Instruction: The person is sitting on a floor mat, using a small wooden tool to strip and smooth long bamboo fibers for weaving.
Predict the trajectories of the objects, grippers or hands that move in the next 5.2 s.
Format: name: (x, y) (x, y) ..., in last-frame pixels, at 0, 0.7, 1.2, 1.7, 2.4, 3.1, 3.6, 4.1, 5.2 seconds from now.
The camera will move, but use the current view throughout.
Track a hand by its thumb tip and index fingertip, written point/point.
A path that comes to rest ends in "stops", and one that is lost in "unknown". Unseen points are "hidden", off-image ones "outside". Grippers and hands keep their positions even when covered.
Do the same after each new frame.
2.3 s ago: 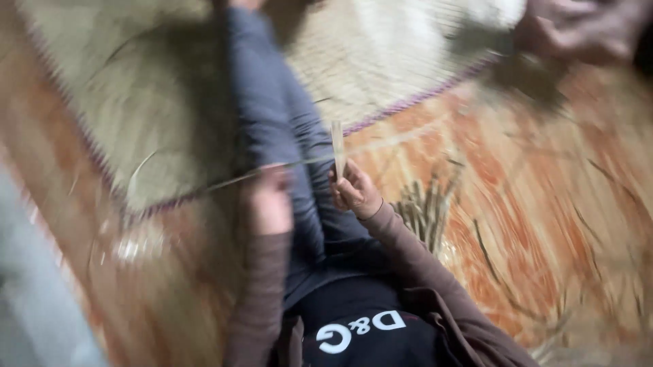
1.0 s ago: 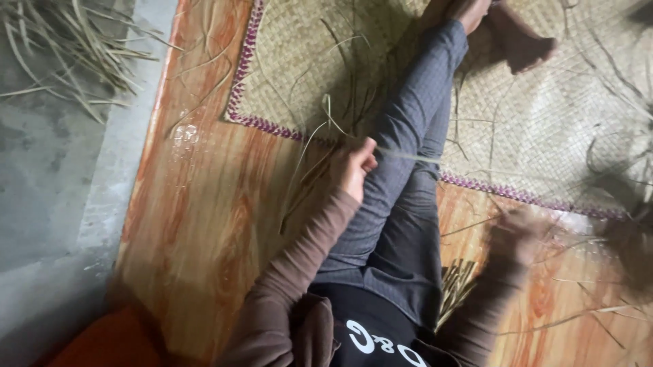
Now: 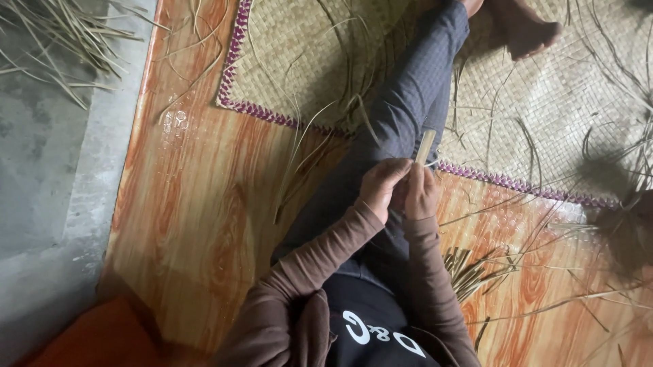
small flat wooden tool: (423, 153) (539, 201) (619, 235) (425, 165) (454, 173) (439, 196) (496, 203) outside (475, 176)
long thin bamboo strip: (393, 155) (426, 162) (422, 160) (378, 155) (397, 170) (406, 137) (445, 207) (528, 233) (431, 194)
left hand: (412, 164)/(407, 164) (365, 129)/(361, 133) (350, 126)/(348, 133) (414, 165)/(407, 174) (369, 160)/(366, 153) (398, 177)/(397, 180) (429, 210)/(429, 209) (402, 185)/(403, 183) (415, 203)/(413, 203)
right hand: (416, 165)/(406, 179) (523, 209)/(539, 181) (600, 248)/(579, 258) (419, 182)/(416, 197) (456, 185)/(436, 208) (412, 207)/(420, 216) (474, 204)/(467, 229) outside (452, 173)/(450, 182)

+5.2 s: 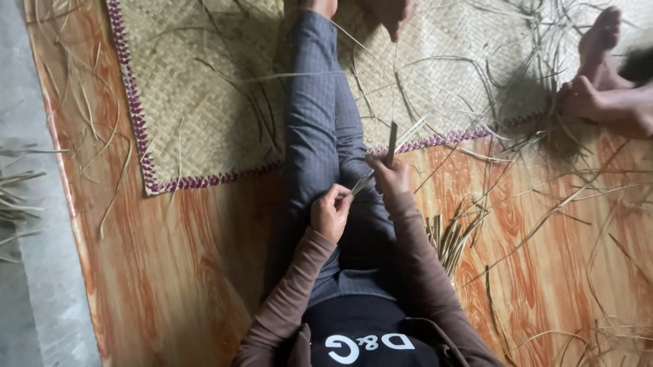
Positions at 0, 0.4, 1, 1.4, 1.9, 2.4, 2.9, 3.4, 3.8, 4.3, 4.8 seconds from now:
small flat wooden tool: (391, 147) (507, 145) (389, 190) (385, 187) (390, 186) (393, 187) (384, 194) (385, 187) (389, 186) (412, 186) (441, 185)
long thin bamboo strip: (362, 181) (379, 168) (370, 168) (373, 169) (362, 166) (362, 163) (364, 164) (365, 162) (355, 167) (406, 177) (484, 107)
left hand: (352, 198)/(351, 198) (351, 198)/(347, 200) (362, 199)/(359, 197) (355, 197)/(357, 196) (364, 199)/(363, 199) (361, 197)/(362, 198) (354, 193)/(357, 195) (354, 192)/(356, 198) (338, 182)/(344, 191) (86, 149)/(87, 138) (249, 136)/(201, 114)
right hand: (370, 155)/(374, 162) (479, 140)/(472, 140) (362, 198)/(364, 193) (361, 200)/(364, 200) (366, 203)/(367, 206) (367, 202)/(368, 205) (361, 207)/(361, 211) (360, 202)/(362, 202) (370, 201)/(372, 208) (418, 184)/(421, 182) (393, 195)/(391, 194)

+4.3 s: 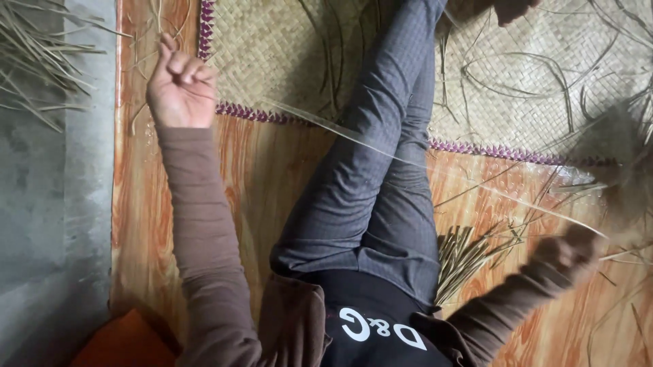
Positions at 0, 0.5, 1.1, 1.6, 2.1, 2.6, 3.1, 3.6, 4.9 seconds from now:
small flat wooden tool: (469, 190) (504, 199) (444, 188) (441, 187) (446, 187) (454, 187) (442, 192) (446, 192) (428, 192)
long thin bamboo strip: (459, 178) (592, 132) (431, 175) (432, 170) (434, 167) (437, 173) (435, 170) (432, 170) (432, 161)
left hand: (156, 45)/(162, 33) (320, 84)/(280, 45) (401, 199)/(399, 204) (408, 197)/(407, 203) (411, 203)/(409, 210) (412, 212)/(410, 218) (412, 193)/(409, 191) (409, 188)/(407, 183) (415, 177)/(414, 178)
right hand: (471, 190)/(473, 189) (447, 193)/(444, 191) (414, 193)/(415, 209) (412, 191)/(413, 196) (415, 190)/(414, 189) (422, 188)/(420, 190) (413, 196)/(417, 198) (411, 195)/(415, 201) (408, 200)/(405, 214)

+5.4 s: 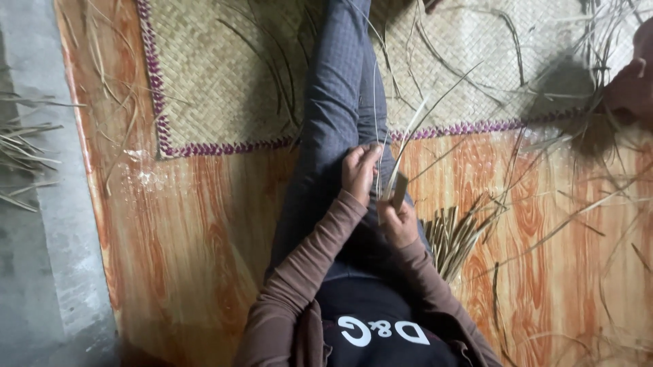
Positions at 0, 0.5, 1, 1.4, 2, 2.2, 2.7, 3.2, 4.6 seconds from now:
small flat wooden tool: (399, 193) (411, 183) (405, 194) (394, 222) (413, 189) (423, 186) (421, 187) (422, 180) (400, 196)
long thin bamboo strip: (400, 151) (407, 157) (401, 164) (396, 178) (406, 163) (407, 166) (401, 174) stops
left hand: (383, 148)/(382, 152) (393, 179)/(391, 182) (387, 179)/(387, 178) (384, 170)/(385, 171) (393, 176)/(394, 177) (395, 181)/(396, 177) (381, 200)/(380, 201) (380, 209)/(377, 211) (378, 170)/(377, 174)
right hand: (380, 206)/(383, 216) (392, 191)/(394, 201) (385, 205)/(386, 213) (376, 231)/(380, 237) (383, 202)/(388, 200) (393, 198)/(393, 199) (391, 196)/(391, 194) (392, 189)/(391, 190) (376, 203)/(375, 202)

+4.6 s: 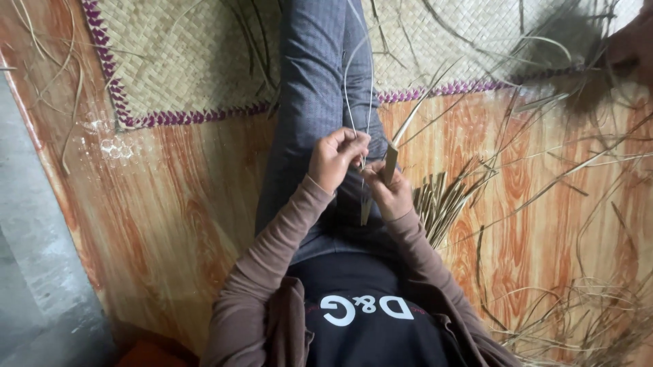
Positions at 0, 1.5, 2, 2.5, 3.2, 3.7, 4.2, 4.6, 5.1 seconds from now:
small flat wooden tool: (390, 166) (349, 213) (362, 190) (377, 176) (389, 172) (395, 162) (383, 170) (383, 177) (376, 173)
long thin bamboo strip: (393, 141) (369, 171) (380, 154) (384, 141) (379, 156) (378, 154) (375, 151) (377, 156) (373, 148)
left hand: (366, 139)/(365, 143) (341, 79)/(351, 87) unknown
right hand: (364, 175)/(364, 174) (344, 222)/(341, 224) (351, 205)/(351, 211) (358, 190)/(358, 197) (363, 183)/(360, 183) (366, 177)/(363, 177) (361, 187)/(359, 184) (360, 192)/(361, 191) (362, 191)/(359, 193)

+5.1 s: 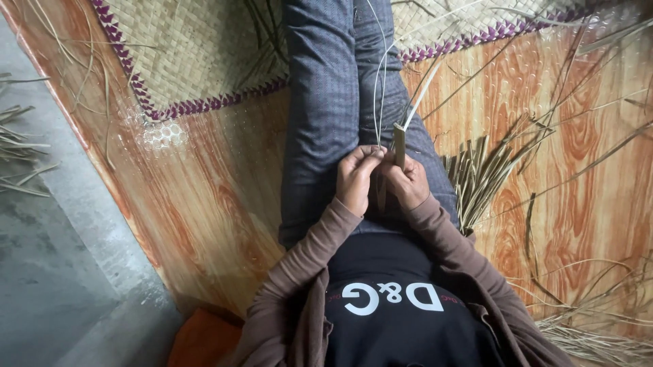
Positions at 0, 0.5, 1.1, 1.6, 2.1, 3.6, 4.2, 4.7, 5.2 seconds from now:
small flat wooden tool: (399, 148) (396, 153) (418, 149) (590, 145) (485, 96) (419, 127) (425, 132) (430, 126) (436, 113)
long thin bamboo strip: (393, 120) (397, 120) (402, 124) (399, 132) (395, 135) (401, 125) (401, 132) (404, 133) (396, 149)
left hand: (382, 151)/(386, 151) (380, 137)/(383, 136) (386, 148)/(388, 149) (387, 161)/(386, 162) (383, 159)/(382, 163) (387, 161)/(386, 166) (388, 161)/(388, 167) (390, 168)/(388, 173) (390, 178)/(386, 183)
right hand: (383, 168)/(381, 171) (382, 174)/(380, 177) (387, 166)/(388, 160) (560, 150)/(565, 151) (452, 113)/(472, 89) (390, 144)/(391, 149) (393, 151)/(395, 155) (394, 144)/(393, 144) (398, 129)/(399, 130)

